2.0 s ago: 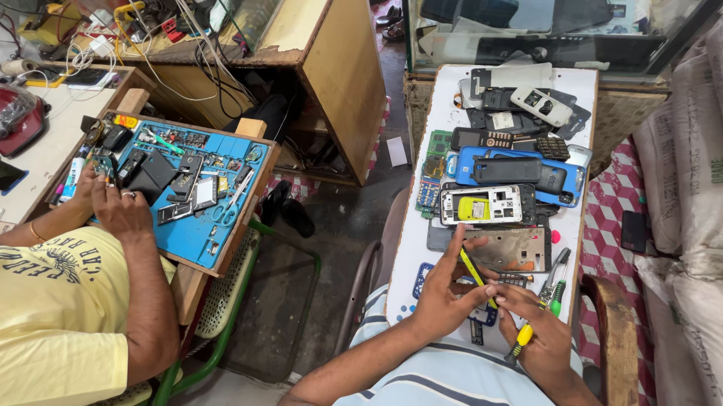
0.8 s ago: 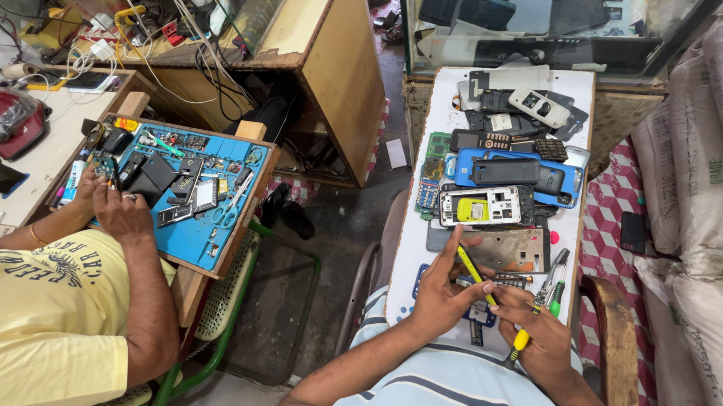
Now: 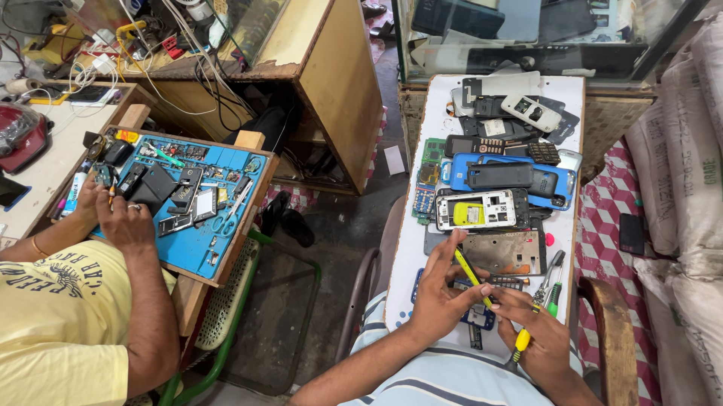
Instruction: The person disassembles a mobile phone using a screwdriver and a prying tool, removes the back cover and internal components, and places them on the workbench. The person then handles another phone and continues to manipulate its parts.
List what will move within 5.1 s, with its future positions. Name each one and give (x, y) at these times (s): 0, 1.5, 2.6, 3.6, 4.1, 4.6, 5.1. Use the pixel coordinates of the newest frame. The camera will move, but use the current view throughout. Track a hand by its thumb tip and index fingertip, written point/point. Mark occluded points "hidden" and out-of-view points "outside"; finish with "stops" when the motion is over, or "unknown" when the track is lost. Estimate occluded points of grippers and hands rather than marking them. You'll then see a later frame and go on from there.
yellow-handled screwdriver: (523, 339) (568, 330) (546, 312) (565, 294) (572, 308) (579, 327) (573, 323)
yellow-green keypad phone body: (472, 277) (443, 239) (487, 218) stops
left hand: (486, 289)/(458, 229) (454, 253)/(431, 206) (478, 236)/(488, 211) (439, 238)/(431, 214) (427, 214)/(419, 189) (404, 198)/(404, 189) (416, 200)/(421, 198)
right hand: (499, 318)/(496, 303) (547, 298)/(543, 286) (533, 284)/(530, 273) (549, 263)/(550, 254) (553, 283)/(555, 268) (560, 296)/(560, 284) (553, 295)/(552, 280)

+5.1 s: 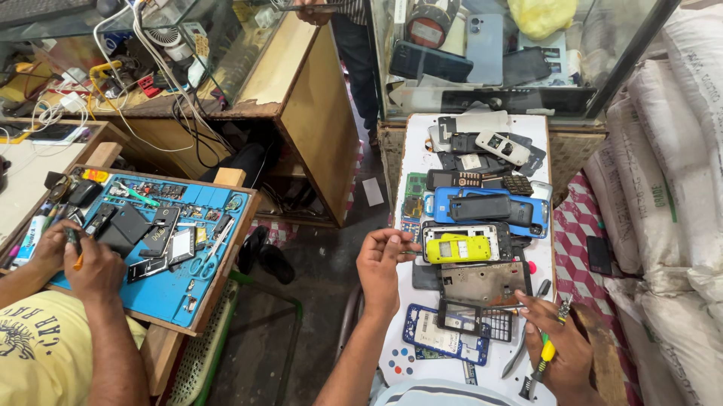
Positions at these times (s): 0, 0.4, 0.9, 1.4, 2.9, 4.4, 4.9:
yellow-handled screwdriver: (549, 350) (547, 349) (546, 348) (543, 350) (549, 342) (577, 305) (572, 306)
left hand: (395, 236)/(399, 233) (398, 238)/(402, 236) (414, 262)/(426, 269) outside outside (441, 275)/(409, 239) (444, 268)/(411, 233)
right hand: (528, 323)/(526, 308) (528, 322)/(525, 311) (525, 320)/(522, 307) (523, 321)/(521, 308) (530, 313)/(527, 303) (558, 282)/(560, 270) (553, 282)/(553, 270)

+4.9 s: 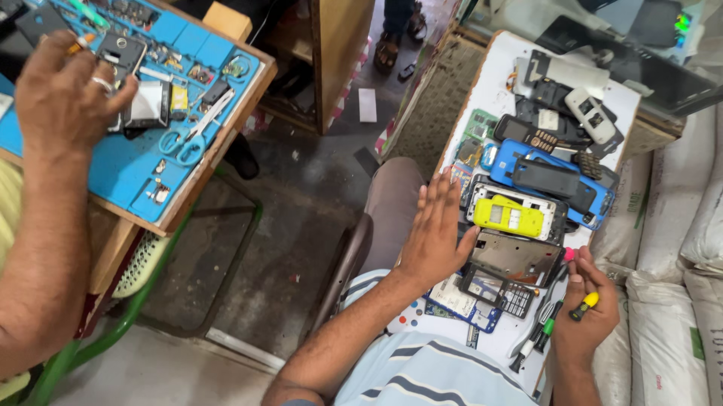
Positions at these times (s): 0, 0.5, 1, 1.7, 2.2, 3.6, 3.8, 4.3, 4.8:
yellow-handled screwdriver: (590, 301) (584, 293) (600, 289) (633, 205) (640, 323) (580, 315) (570, 313) stops
left hand: (474, 230)/(453, 181) (473, 225)/(457, 178) (472, 213)/(457, 163) (476, 156)/(456, 106) outside (487, 189)/(486, 159) (488, 202)/(486, 168) (482, 200)/(485, 172) (464, 187)/(464, 161)
right hand: (579, 274)/(582, 262) (570, 269)/(574, 256) (589, 264)/(594, 249) (616, 183)/(634, 165) (628, 287)/(636, 272) (569, 289)/(582, 274) (558, 288)/(572, 272) stops

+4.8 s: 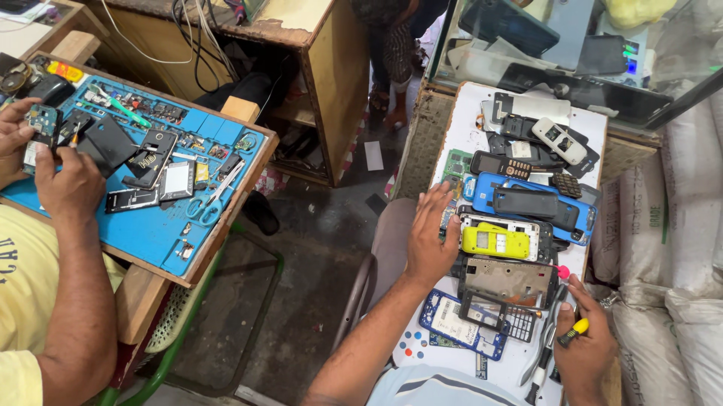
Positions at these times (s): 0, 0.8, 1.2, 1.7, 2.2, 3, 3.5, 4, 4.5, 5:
yellow-handled screwdriver: (581, 327) (573, 326) (574, 323) (572, 321) (569, 321) (569, 321) (569, 322) (564, 323) stops
right hand: (564, 304)/(572, 288) (559, 303)/(566, 285) (559, 301)/(567, 283) (556, 302)/(564, 282) (554, 301)/(563, 281) (553, 301)/(561, 284) (555, 301)/(563, 282) (552, 302)/(563, 282) (543, 301)/(557, 281) (545, 301)/(558, 281)

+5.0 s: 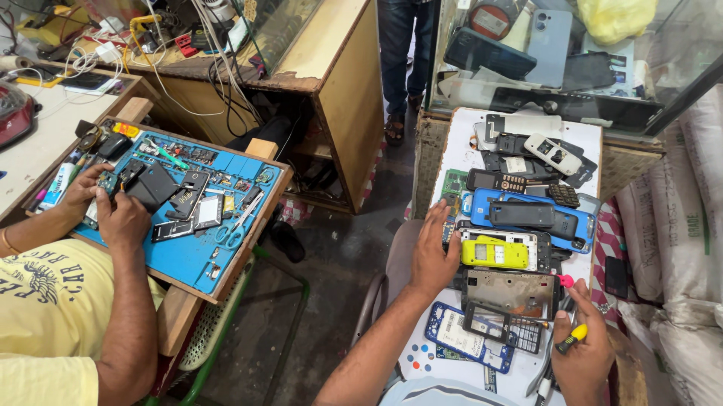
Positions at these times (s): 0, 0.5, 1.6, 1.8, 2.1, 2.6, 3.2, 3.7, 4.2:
yellow-handled screwdriver: (578, 333) (579, 328) (610, 337) (637, 326) (635, 311) (618, 331) (598, 350) (587, 341) (574, 311)
left hand: (455, 234)/(445, 207) (453, 233)/(446, 205) (449, 233)/(451, 215) (450, 236)/(454, 216) (454, 241)/(441, 211) (424, 260)/(425, 225) (443, 258)/(435, 226) (444, 266)/(447, 238) (478, 296)/(477, 228)
right hand: (560, 312)/(572, 292) (563, 312)/(573, 287) (593, 311)/(591, 297) (617, 297)/(620, 283) (612, 284)/(620, 268) (598, 305)/(604, 290) (576, 324)/(580, 310) (565, 317)/(571, 300) (552, 294)/(559, 278)

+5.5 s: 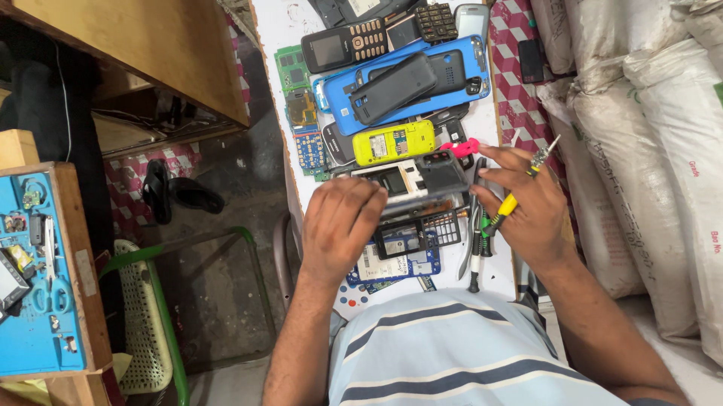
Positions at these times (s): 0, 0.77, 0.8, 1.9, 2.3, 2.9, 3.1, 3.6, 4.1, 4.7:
yellow-handled screwdriver: (509, 203) (503, 288) (503, 292) (486, 243) (497, 174) (493, 172) (487, 170) (528, 281) (508, 284) (547, 271)
yellow-green keypad phone body: (386, 182) (403, 278) (404, 283) (410, 246) stops
white and black smartphone midframe: (407, 183) (418, 273) (419, 277) (414, 241) stops
worn grey metal phone chassis: (418, 206) (418, 206) (418, 206) (418, 206) (418, 206) (418, 206) (404, 192) (413, 205) (413, 224) (412, 273)
pink and white toothbrush: (451, 150) (451, 150) (451, 150) (451, 150) (431, 157) (420, 162) (418, 161) (445, 263) (434, 268) (472, 264)
left hand: (380, 204)/(381, 192) (411, 291)/(405, 308) (411, 295)/(404, 311) (397, 255)/(388, 226) (397, 256)/(383, 223) (372, 224)/(343, 194) (363, 216)/(348, 194) (358, 221)/(352, 212) (348, 248)/(340, 249) (357, 283)/(355, 269)
right hand: (472, 192)/(486, 173) (471, 270)/(464, 259) (472, 275)/(466, 263) (449, 244)/(463, 205) (473, 164)/(473, 146) (465, 157)/(468, 148) (464, 158)/(461, 149) (498, 263)/(500, 255) (481, 281)/(478, 269) (503, 269)/(513, 242)

